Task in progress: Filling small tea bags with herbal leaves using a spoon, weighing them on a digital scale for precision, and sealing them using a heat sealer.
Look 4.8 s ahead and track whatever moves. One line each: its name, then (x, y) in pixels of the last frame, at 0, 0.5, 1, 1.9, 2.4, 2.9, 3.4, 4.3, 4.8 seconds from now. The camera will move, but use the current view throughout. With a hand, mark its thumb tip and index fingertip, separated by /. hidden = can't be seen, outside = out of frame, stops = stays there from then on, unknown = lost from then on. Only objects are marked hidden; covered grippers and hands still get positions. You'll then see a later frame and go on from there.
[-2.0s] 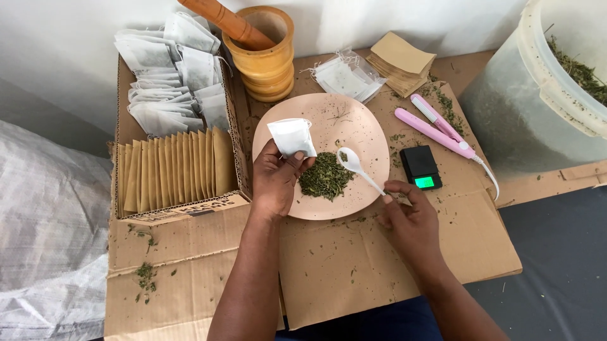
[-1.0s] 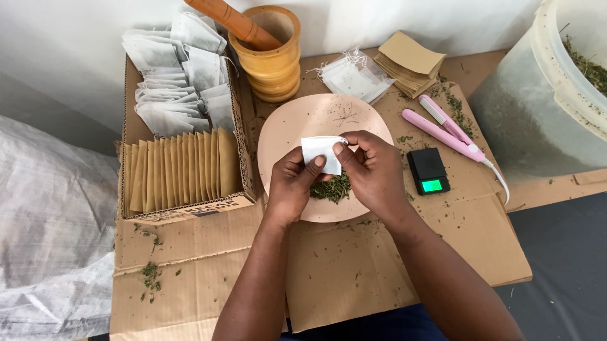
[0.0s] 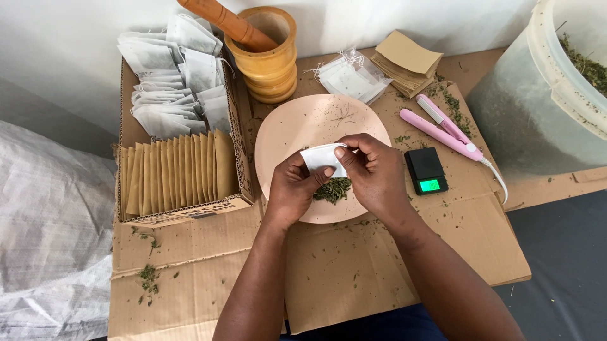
left hand: (333, 168)/(327, 153) (323, 161)/(323, 156) stops
right hand: (339, 146)/(337, 147) (339, 149)/(337, 144) (455, 166)/(447, 158) (457, 166)/(437, 162) (458, 166)/(437, 163) (459, 167)/(438, 162) (491, 170)/(452, 175) (477, 169)/(448, 179) (500, 172)/(463, 172)

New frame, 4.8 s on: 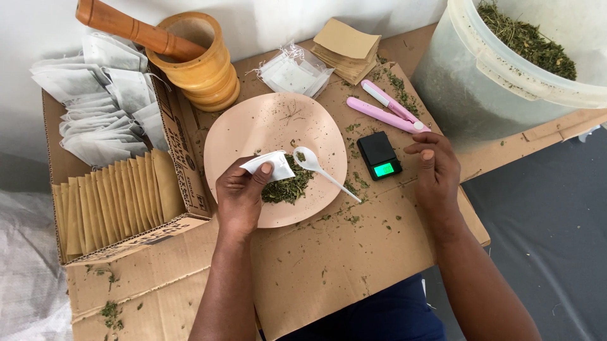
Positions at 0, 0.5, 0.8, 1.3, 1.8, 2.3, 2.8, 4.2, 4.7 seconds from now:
white filled tea bag: (270, 166) (280, 169) (278, 169) (298, 165) (377, 141) (374, 142) stops
right hand: (436, 147)/(407, 152) (328, 170)/(324, 153) (294, 165)/(290, 155) (312, 155)/(310, 151) (389, 131)/(387, 127) (388, 133)/(388, 129) (402, 133)/(401, 122) (416, 133)/(406, 132) (415, 133)/(406, 133)

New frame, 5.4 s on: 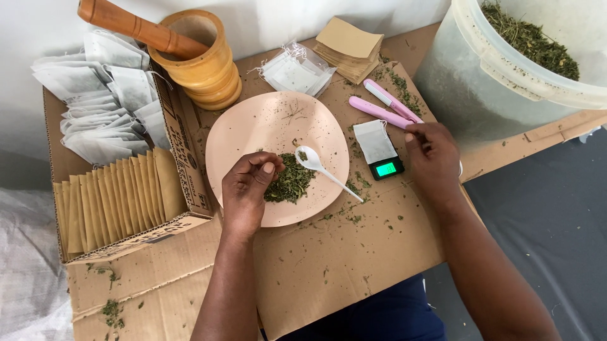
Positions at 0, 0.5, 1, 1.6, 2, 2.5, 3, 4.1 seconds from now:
white filled tea bag: (375, 141) (373, 143) (370, 142) (286, 168) (268, 154) (254, 150) stops
left hand: (270, 163)/(274, 156) (267, 163)/(271, 155) (266, 164)/(270, 155) (293, 178)/(289, 162) (270, 162)/(269, 150) (259, 155)/(257, 150) (267, 158)/(259, 151) (268, 159)/(259, 151)
right hand: (411, 134)/(408, 128) (370, 122)/(361, 120) (372, 121)/(368, 122) (290, 154)/(274, 151) (394, 129)/(387, 119) (412, 159)/(402, 154) (413, 162)/(401, 159) (403, 158)/(383, 147)

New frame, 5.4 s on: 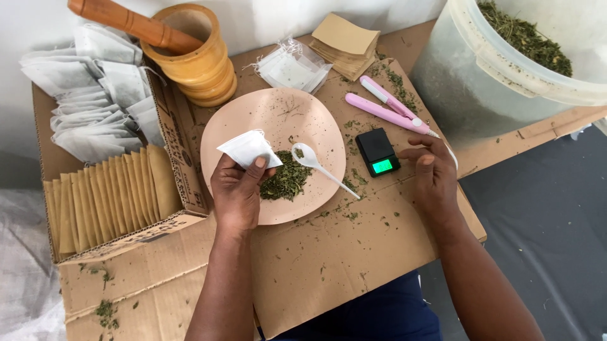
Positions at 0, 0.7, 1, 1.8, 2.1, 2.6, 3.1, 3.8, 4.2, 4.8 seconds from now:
white filled tea bag: (249, 150) (249, 150) (250, 150) (262, 159) (269, 161) (357, 131) (374, 132) (373, 138) stops
left hand: (263, 156)/(256, 147) (263, 156)/(255, 146) (262, 158)/(255, 147) (273, 169)/(275, 153) (284, 172)/(285, 151) (279, 169)/(279, 151) stops
right hand: (435, 154)/(399, 153) (421, 149)/(394, 156) (422, 152)/(395, 156) (292, 163)/(284, 159) (296, 158)/(291, 158) (379, 133)/(373, 133) (396, 135)/(391, 136) (396, 137)/(392, 136) (415, 132)/(405, 128) (417, 131)/(406, 129)

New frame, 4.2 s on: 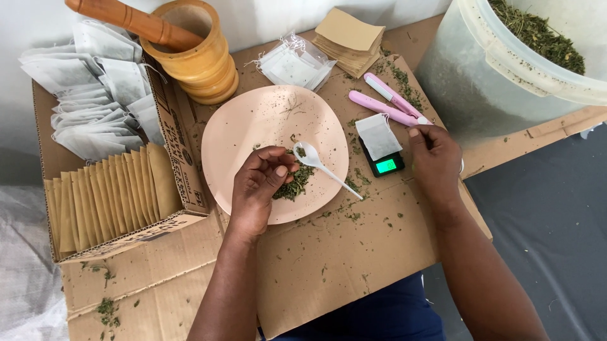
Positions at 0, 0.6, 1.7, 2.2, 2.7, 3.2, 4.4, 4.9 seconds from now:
white filled tea bag: (377, 136) (377, 136) (377, 136) (377, 136) (377, 136) (377, 136) (336, 134) (280, 156)
right hand: (420, 130)/(411, 126) (423, 130)/(412, 127) (422, 130)/(413, 126) (421, 129)/(412, 129) (421, 130)/(411, 130) (413, 124)/(409, 121) (339, 118)/(335, 119) (309, 123)/(297, 112)

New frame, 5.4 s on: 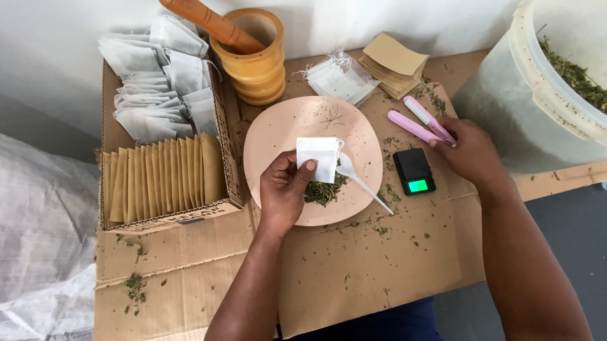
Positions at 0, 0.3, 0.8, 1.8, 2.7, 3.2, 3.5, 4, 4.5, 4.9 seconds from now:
white filled tea bag: (318, 158) (317, 159) (321, 164) (315, 173) (313, 171) (313, 172) (314, 173) (315, 172) stops
pink heat sealer: (425, 126) (427, 126) (366, 144) (336, 160) (335, 159) (335, 159) (336, 160) (337, 160) stops
right hand: (433, 141)/(438, 120) (436, 143)/(440, 114) (375, 168)/(374, 133) (343, 174)/(344, 148) (342, 170)/(343, 147) (342, 170)/(344, 147) (343, 171)/(345, 149) (343, 172)/(345, 150) (344, 174)/(346, 152) (346, 175)/(346, 154)

